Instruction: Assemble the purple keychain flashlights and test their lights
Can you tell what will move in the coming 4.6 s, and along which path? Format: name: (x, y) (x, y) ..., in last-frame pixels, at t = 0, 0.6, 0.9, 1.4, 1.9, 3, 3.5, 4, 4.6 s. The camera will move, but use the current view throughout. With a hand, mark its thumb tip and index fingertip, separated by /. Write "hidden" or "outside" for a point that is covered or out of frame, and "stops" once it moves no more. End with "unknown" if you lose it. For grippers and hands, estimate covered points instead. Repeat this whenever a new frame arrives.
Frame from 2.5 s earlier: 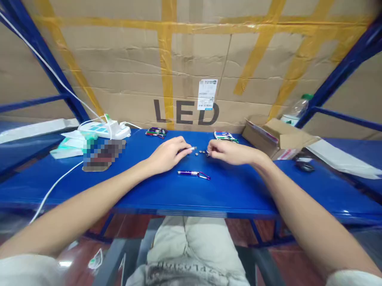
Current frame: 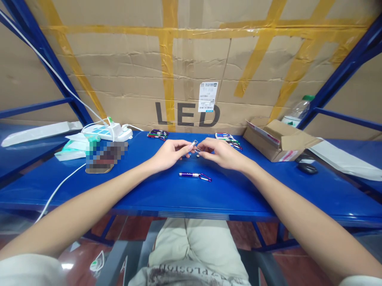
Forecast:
silver keychain flashlight: (192, 147) (193, 151) (194, 151) (193, 156) (191, 157) (193, 152) (192, 150) (192, 150) (188, 164)
silver end cap with carabiner: (196, 144) (198, 146) (198, 147) (199, 149) (198, 150) (199, 150) (201, 148) (201, 150) (201, 166)
left hand: (197, 146)/(197, 149) (198, 149)/(197, 157) (198, 150)/(198, 158) (197, 152)/(197, 162) (197, 150)/(195, 162) (197, 150)/(193, 159) (196, 149)/(193, 158) (195, 152)/(193, 154) (192, 167)/(193, 166)
right hand: (199, 153)/(198, 153) (199, 149)/(198, 148) (200, 148)/(198, 148) (199, 150)/(194, 151) (200, 151)/(195, 151) (201, 152)/(198, 153) (202, 151)/(202, 150) (203, 153)/(202, 154) (204, 168)/(208, 170)

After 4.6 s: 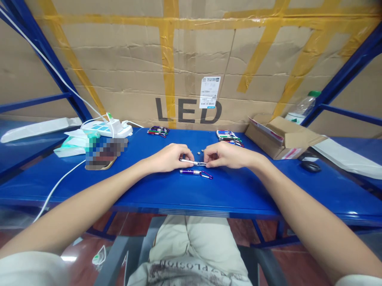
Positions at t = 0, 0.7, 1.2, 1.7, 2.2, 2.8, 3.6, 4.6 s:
left hand: (193, 164)/(194, 163) (195, 167)/(193, 167) (191, 153)/(190, 155) (186, 154)/(188, 152) (187, 149)/(186, 146) (193, 155)/(191, 151) (194, 156)/(192, 152) (196, 161)/(195, 156)
right hand: (205, 166)/(210, 167) (204, 169)/(210, 170) (214, 142)/(212, 145) (206, 152)/(200, 152) (203, 155)/(197, 157) (201, 158)/(202, 159) (204, 156)/(200, 158) (205, 158)/(198, 153)

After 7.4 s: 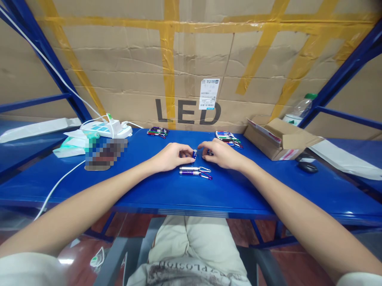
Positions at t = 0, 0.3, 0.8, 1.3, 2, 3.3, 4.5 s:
right hand: (204, 155)/(197, 151) (202, 148)/(196, 141) (199, 151)/(193, 143) (198, 152)/(192, 144) (207, 147)/(201, 142) (200, 147)/(195, 137) (208, 144)/(200, 137)

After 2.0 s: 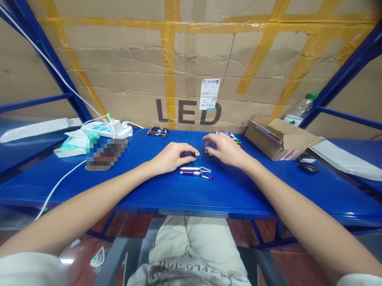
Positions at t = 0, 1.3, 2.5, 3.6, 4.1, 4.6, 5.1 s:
blue end cap with carabiner: (208, 153) (208, 153) (208, 153) (203, 148) (200, 149) stops
right hand: (207, 147)/(201, 142) (201, 147)/(196, 137) (208, 144)/(201, 137) (204, 150)/(201, 150) (199, 149)/(201, 150) (200, 149)/(202, 151) (199, 151)/(203, 155)

